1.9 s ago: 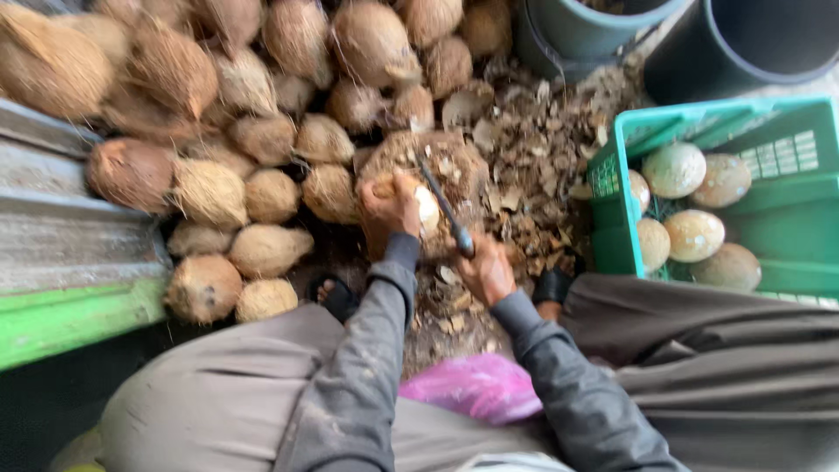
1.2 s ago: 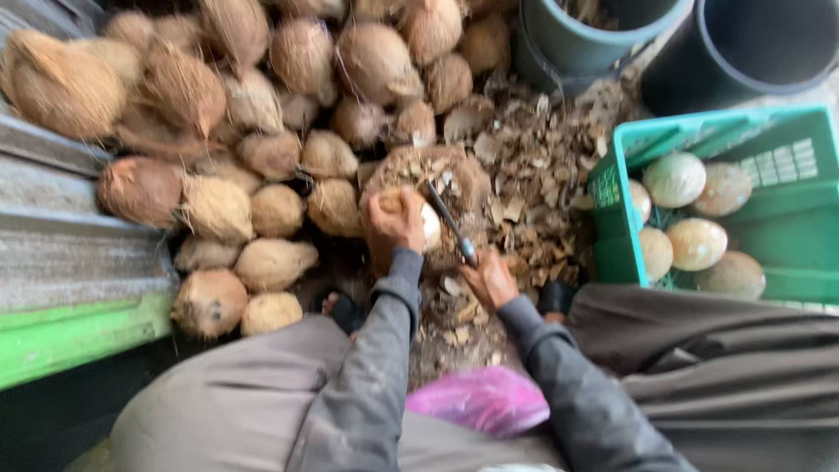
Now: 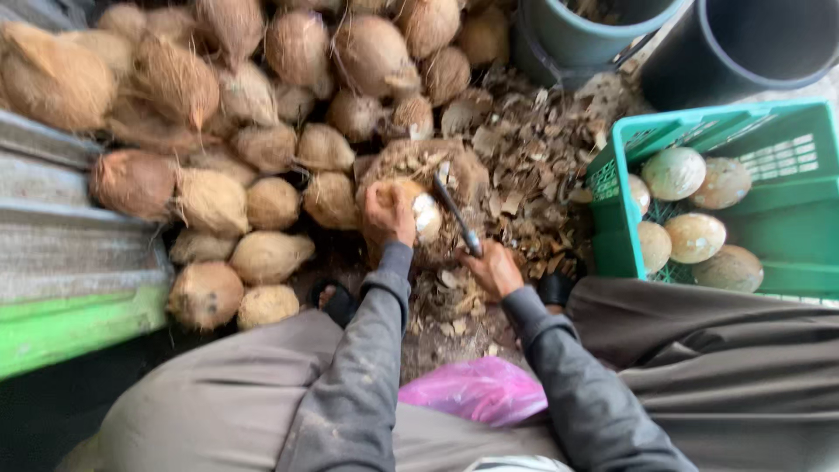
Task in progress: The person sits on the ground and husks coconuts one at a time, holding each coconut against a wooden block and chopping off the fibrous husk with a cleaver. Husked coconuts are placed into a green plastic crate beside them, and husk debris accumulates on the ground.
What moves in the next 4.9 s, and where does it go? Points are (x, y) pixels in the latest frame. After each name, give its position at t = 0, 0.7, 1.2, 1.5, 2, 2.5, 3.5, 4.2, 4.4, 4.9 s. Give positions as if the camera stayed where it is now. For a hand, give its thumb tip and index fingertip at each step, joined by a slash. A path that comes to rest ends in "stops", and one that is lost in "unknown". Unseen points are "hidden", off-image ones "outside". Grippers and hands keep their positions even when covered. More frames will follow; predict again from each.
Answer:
metal cleaver: (456, 215) (457, 215) (458, 213) (491, 174) (449, 216) (476, 188) (440, 215) (442, 212) (445, 214) (455, 221)
left hand: (394, 178)/(383, 178) (399, 178)/(382, 188) (392, 175)/(388, 186) (395, 172)/(386, 179) (391, 178)/(382, 189) (398, 173)/(390, 182) (388, 178)/(379, 197) (392, 181)/(379, 199) (397, 178)/(385, 194) (397, 182)/(377, 191)
right hand: (460, 250)/(466, 263) (459, 251)/(476, 266) (456, 247)/(467, 248) (470, 232)/(478, 248) (450, 247)/(462, 264) (461, 246)/(473, 263) (449, 252)/(460, 254) (451, 250)/(460, 260) (453, 248)/(457, 258) (468, 258)/(476, 263)

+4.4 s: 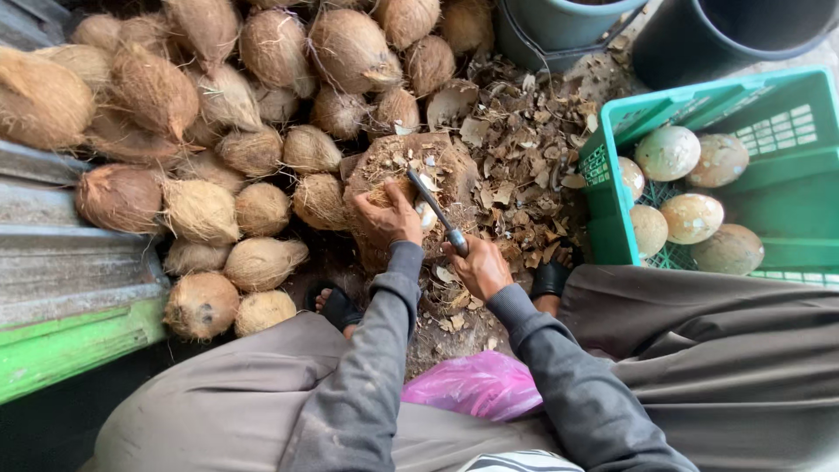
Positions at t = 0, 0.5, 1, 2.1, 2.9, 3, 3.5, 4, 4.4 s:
partly shelled coconut: (401, 208) (392, 209) (400, 211) (406, 213) (405, 217) (406, 213) (399, 215) (391, 195) (391, 201)
metal cleaver: (438, 210) (449, 216) (445, 208) (458, 195) (457, 206) (457, 188) (458, 200) (435, 195) (432, 202)
left hand: (388, 177)/(377, 194) (388, 181)/(369, 191) (380, 179)/(378, 189) (388, 185)/(381, 192) (387, 182)/(377, 190) (387, 181)/(377, 190) (375, 181)/(363, 195) (374, 162)/(382, 171) (372, 170)/(376, 178)
right hand: (449, 244)/(453, 253) (464, 253)/(472, 258) (445, 249)/(459, 264) (456, 246)/(469, 261) (455, 247)/(457, 248) (459, 247)/(456, 246) (454, 241)/(465, 241) (439, 241)/(452, 255) (433, 248)/(441, 255)

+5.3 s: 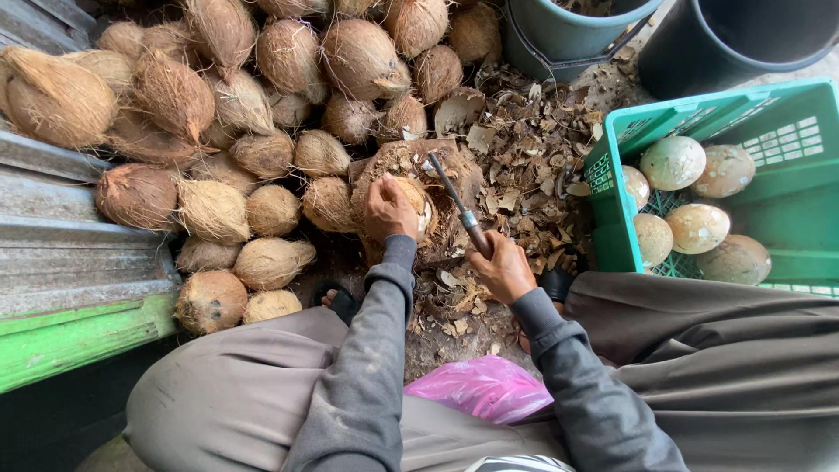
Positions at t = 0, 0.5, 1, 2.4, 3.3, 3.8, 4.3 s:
partly shelled coconut: (401, 207) (402, 208) (405, 213) (389, 210) (400, 225) (395, 221) (379, 217)
left hand: (385, 179)/(389, 185) (383, 179)/(387, 187) (382, 183)/(390, 194) (379, 182)/(343, 183) (391, 212)/(377, 202) (378, 213)/(369, 202) (380, 203)/(349, 212)
right hand: (469, 253)/(479, 248) (460, 265)/(471, 264) (463, 258)/(463, 254) (458, 255)/(465, 264) (452, 261)/(460, 266) (452, 256)/(461, 266) (457, 264)/(465, 275)

